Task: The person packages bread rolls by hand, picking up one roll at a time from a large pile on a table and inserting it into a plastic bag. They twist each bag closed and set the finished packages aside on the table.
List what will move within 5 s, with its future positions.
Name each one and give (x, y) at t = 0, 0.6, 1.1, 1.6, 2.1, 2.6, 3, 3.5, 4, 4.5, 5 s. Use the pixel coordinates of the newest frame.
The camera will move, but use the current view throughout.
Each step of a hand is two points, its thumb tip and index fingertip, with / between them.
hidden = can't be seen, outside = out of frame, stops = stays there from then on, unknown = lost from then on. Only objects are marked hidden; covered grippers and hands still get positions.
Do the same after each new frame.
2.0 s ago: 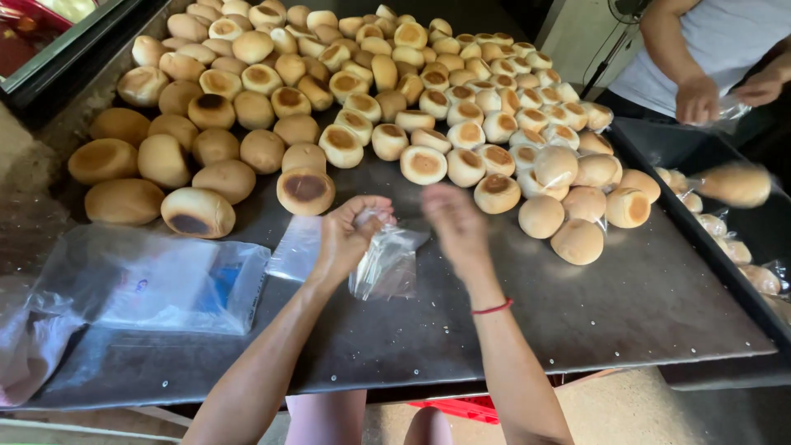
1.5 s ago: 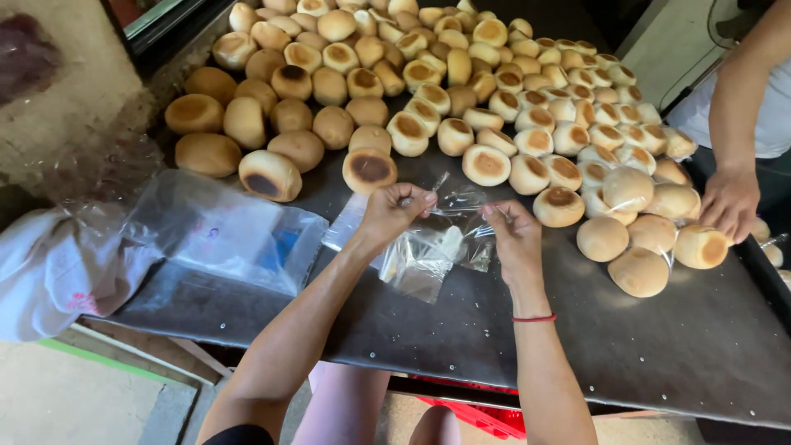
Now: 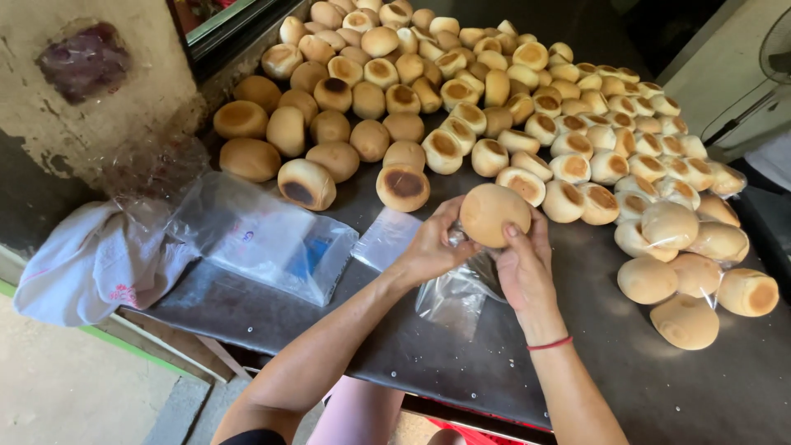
bunch of clear plastic bags: (450, 297) (438, 292) (425, 279) (460, 300) (441, 316) (444, 294) (434, 280) (471, 275) (455, 282) (460, 298) (394, 197)
golden bread roll: (494, 215) (487, 237) (480, 283) (522, 289) (499, 301) (486, 274) (480, 265) hidden hidden hidden hidden
small clear plastic bag: (472, 253) (480, 240) (482, 270) (513, 281) (498, 297) (486, 276) (477, 272) hidden hidden hidden hidden
small clear plastic bag: hidden hidden hidden hidden hidden hidden hidden hidden (501, 255) (481, 262) (396, 171)
left hand: (481, 247)/(476, 198) (464, 253)/(479, 204) (481, 247)/(496, 223) (492, 231)/(493, 224) (496, 263)/(495, 258) (489, 241)/(490, 238) (480, 225)/(478, 225) (479, 234)/(479, 216) (475, 231)/(475, 236) (477, 231)/(481, 240) (378, 179)/(383, 164)
right hand: (509, 231)/(519, 204) (481, 261)/(493, 220) (528, 257)/(518, 256) (552, 254)/(550, 248) (503, 245)/(501, 240) (491, 253)/(494, 244) (517, 251)/(515, 251) (625, 237)/(634, 220) (530, 236)/(523, 243) (499, 241)/(500, 241) (392, 210)/(386, 185)

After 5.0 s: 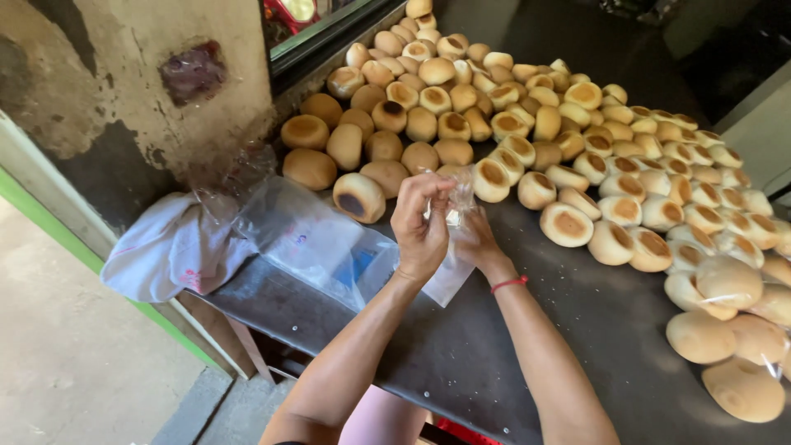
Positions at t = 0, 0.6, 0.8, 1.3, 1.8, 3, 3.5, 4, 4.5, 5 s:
bunch of clear plastic bags: (455, 216) (476, 293) (483, 313) (481, 314) (478, 302) (493, 278) (481, 334) (484, 303) (475, 287) (502, 294)
bread roll with dark toasted spot: (452, 210) (543, 240) (546, 248) (546, 252) (527, 260) (553, 264) (550, 329) (530, 300) (528, 292) outside
small clear plastic bag: (460, 192) (499, 253) (506, 272) (510, 272) (510, 261) (543, 262) (543, 325) (523, 300) (517, 296) outside
left hand: (441, 197)/(449, 183) (512, 261)/(512, 213) (519, 273)/(522, 225) (514, 275)/(522, 222) (497, 278)/(513, 222) (528, 249)/(522, 243) (543, 292)/(535, 284) (538, 264)/(537, 263) (534, 246)/(526, 245) (516, 257)/(519, 226)
right hand: (439, 227)/(437, 203) (565, 235)/(562, 212) (548, 256)/(566, 223) (553, 262)/(571, 228) (508, 284)/(529, 235) (562, 274)/(562, 271) (551, 271)/(546, 266) (536, 274)/(539, 267) (537, 284)/(539, 285) outside

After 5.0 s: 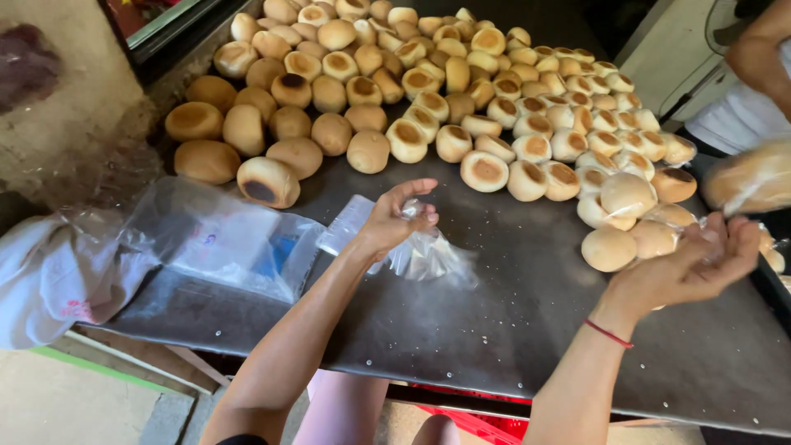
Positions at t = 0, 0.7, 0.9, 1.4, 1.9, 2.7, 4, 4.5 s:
bunch of clear plastic bags: (429, 256) (424, 254) (422, 258) (423, 266) (422, 266) (411, 254) (412, 262) hidden
pale bread roll with orange spot: (484, 171) (484, 171) (484, 171) (484, 171) (484, 171) (476, 182) (460, 293) (464, 200)
small clear plastic bag: hidden (464, 241) (444, 235) (465, 240) (444, 234) (427, 205) (458, 273) (463, 201)
left hand: (434, 218)/(434, 186) (444, 213)/(439, 210) (441, 212)/(431, 212) (440, 208)/(436, 217) (428, 201)/(427, 192) (427, 219)/(419, 181) (444, 233)/(447, 221) (437, 221)/(436, 218)
right hand: (698, 234)/(721, 226) (494, 209)/(486, 223) (451, 229)/(446, 234) (491, 212)/(492, 217) (464, 217)/(459, 212) (494, 190)/(498, 157) (489, 234)/(485, 238) (470, 241)/(469, 237)

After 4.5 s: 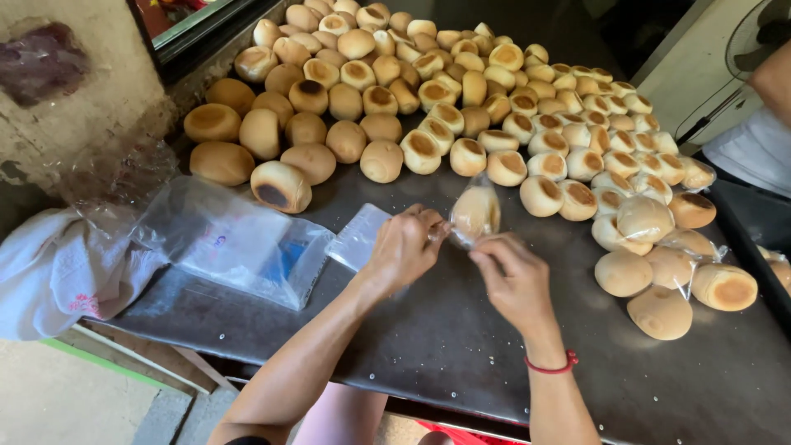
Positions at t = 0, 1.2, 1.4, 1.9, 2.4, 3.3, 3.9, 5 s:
bunch of clear plastic bags: hidden (422, 302) (415, 297) (452, 280) (428, 277) (435, 294) (427, 274) (449, 289)
pale bread roll with orange spot: (476, 213) (460, 275) (451, 272) outside hidden hidden hidden hidden
small clear plastic bag: (475, 214) (459, 275) (450, 278) outside hidden hidden hidden hidden
small clear plastic bag: hidden hidden hidden hidden (473, 246) (460, 249) (497, 259) (455, 167)
left hand: (448, 232)/(447, 229) (463, 240)/(461, 238) (447, 225)/(445, 218) (454, 239)/(454, 217) (446, 227)/(444, 237) (453, 240)/(452, 246) (440, 218)/(438, 218) (457, 248)/(464, 238)
right hand: (480, 255)/(480, 250) (474, 245)/(474, 243) (486, 242)/(485, 247) (527, 232)/(527, 218) (503, 233)/(496, 237) (457, 249)/(461, 244) (505, 238)/(508, 234) (476, 246)/(476, 249)

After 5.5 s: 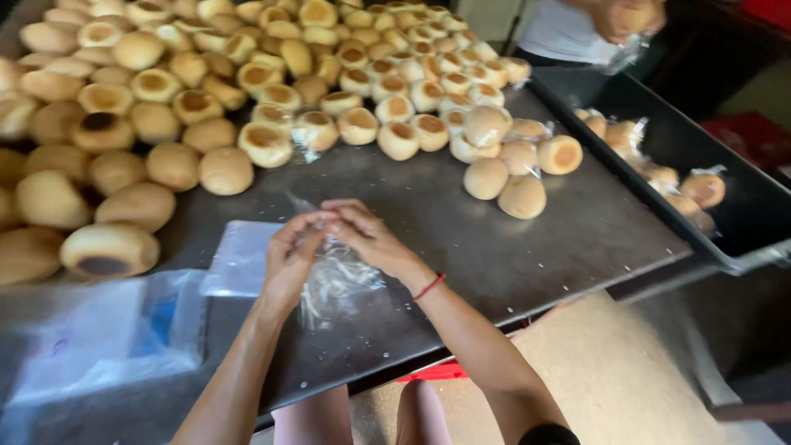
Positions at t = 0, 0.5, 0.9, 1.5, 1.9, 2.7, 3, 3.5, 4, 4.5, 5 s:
bunch of clear plastic bags: (334, 278) (346, 278) (334, 285) (326, 230) (322, 233) (329, 258) (328, 266) (330, 265) (338, 274) (334, 276) (353, 297)
round tan bread roll: (486, 178) (486, 178) (486, 178) (486, 178) (446, 170) (353, 180) (328, 201) (355, 180) (324, 207) (325, 211) (315, 207)
small clear plastic bag: hidden (345, 207) (301, 225) (329, 208) (314, 185) (315, 195) (305, 191) (301, 199) (315, 204) stops
left hand: (324, 229)/(330, 217) (325, 223)/(329, 223) (317, 224)/(327, 225) (309, 220)/(322, 207) (299, 209)/(301, 191) (310, 213)/(300, 176) (311, 222)/(302, 175) (307, 221)/(292, 172) (319, 232)/(320, 179) (319, 227)/(307, 175) (349, 249)/(367, 199)
right hand: (331, 230)/(328, 222) (356, 203)/(364, 195) (336, 222)/(339, 219) (386, 191)/(394, 182) (431, 182)/(458, 146) (359, 184)/(354, 156) (329, 214)/(332, 173) (348, 191)/(360, 158) (328, 217)/(329, 175) (330, 231)/(310, 188) (345, 214)/(333, 192)

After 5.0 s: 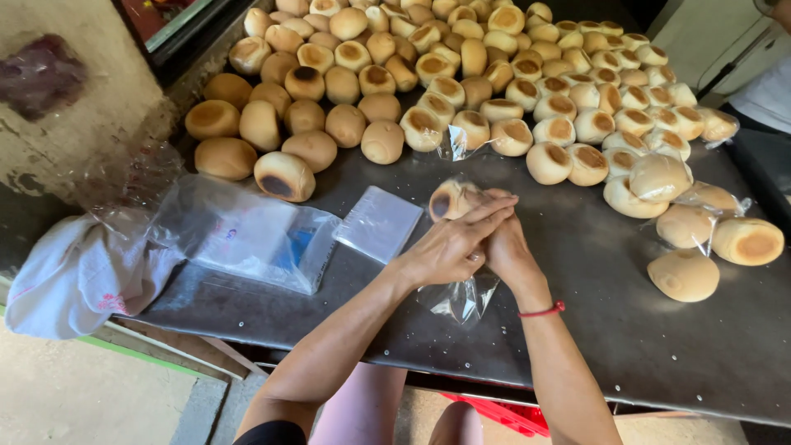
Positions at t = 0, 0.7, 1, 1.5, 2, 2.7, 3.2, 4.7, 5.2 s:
bunch of clear plastic bags: (460, 297) (439, 289) (412, 233) (435, 284) (441, 267) (437, 244) (431, 251) (424, 258) (421, 261)
round tan bread roll: (455, 203) (510, 153) (483, 199) (484, 266) (465, 234) (556, 237) (618, 252) stops
toasted bread roll: (549, 162) (549, 162) (549, 162) (549, 162) (549, 162) (549, 162) (549, 162) (462, 189) (457, 203)
small clear plastic bag: (457, 204) (508, 164) (482, 201) (487, 267) (466, 235) (555, 239) (621, 256) stops
small clear plastic bag: hidden hidden hidden hidden hidden hidden (476, 225) (435, 205) (451, 209)
left hand: (471, 252)/(508, 211) (477, 221)/(477, 216) (465, 178)/(459, 169) (488, 230)/(484, 224) (472, 201)/(476, 199) (455, 200)/(457, 169) (453, 191)/(452, 202) (445, 210)/(443, 171) (445, 220)/(448, 174)
right hand: (475, 219)/(473, 195) (560, 222)/(558, 212) (507, 209)/(505, 212) (495, 210)/(490, 208) (473, 216)/(475, 202) (551, 192)/(570, 178) (493, 204)/(493, 201) (472, 200)/(479, 167) (464, 227)/(468, 190)

